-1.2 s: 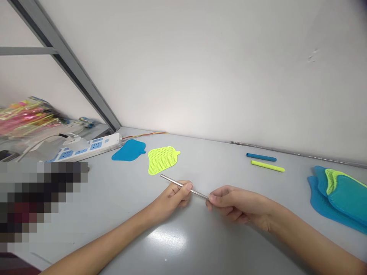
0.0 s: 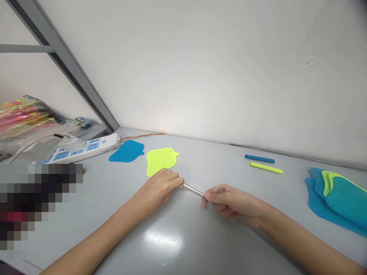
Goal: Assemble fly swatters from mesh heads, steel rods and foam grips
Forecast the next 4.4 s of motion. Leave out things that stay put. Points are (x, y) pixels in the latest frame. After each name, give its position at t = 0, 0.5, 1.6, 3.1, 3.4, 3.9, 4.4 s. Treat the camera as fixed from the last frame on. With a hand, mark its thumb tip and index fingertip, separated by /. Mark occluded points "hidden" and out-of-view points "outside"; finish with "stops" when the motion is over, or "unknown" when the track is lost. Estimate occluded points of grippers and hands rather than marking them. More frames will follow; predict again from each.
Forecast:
thin steel rod: (187, 186) (192, 197) (187, 201) (185, 192) stops
left hand: (174, 184)/(180, 192) (177, 195)/(181, 204) (191, 207)/(193, 217) (184, 191)/(178, 200) (185, 190)/(175, 201) (185, 190)/(176, 199) (182, 191)/(178, 200)
right hand: (205, 194)/(206, 209) (205, 203)/(207, 217) (199, 203)/(202, 220) (205, 201)/(204, 214) stops

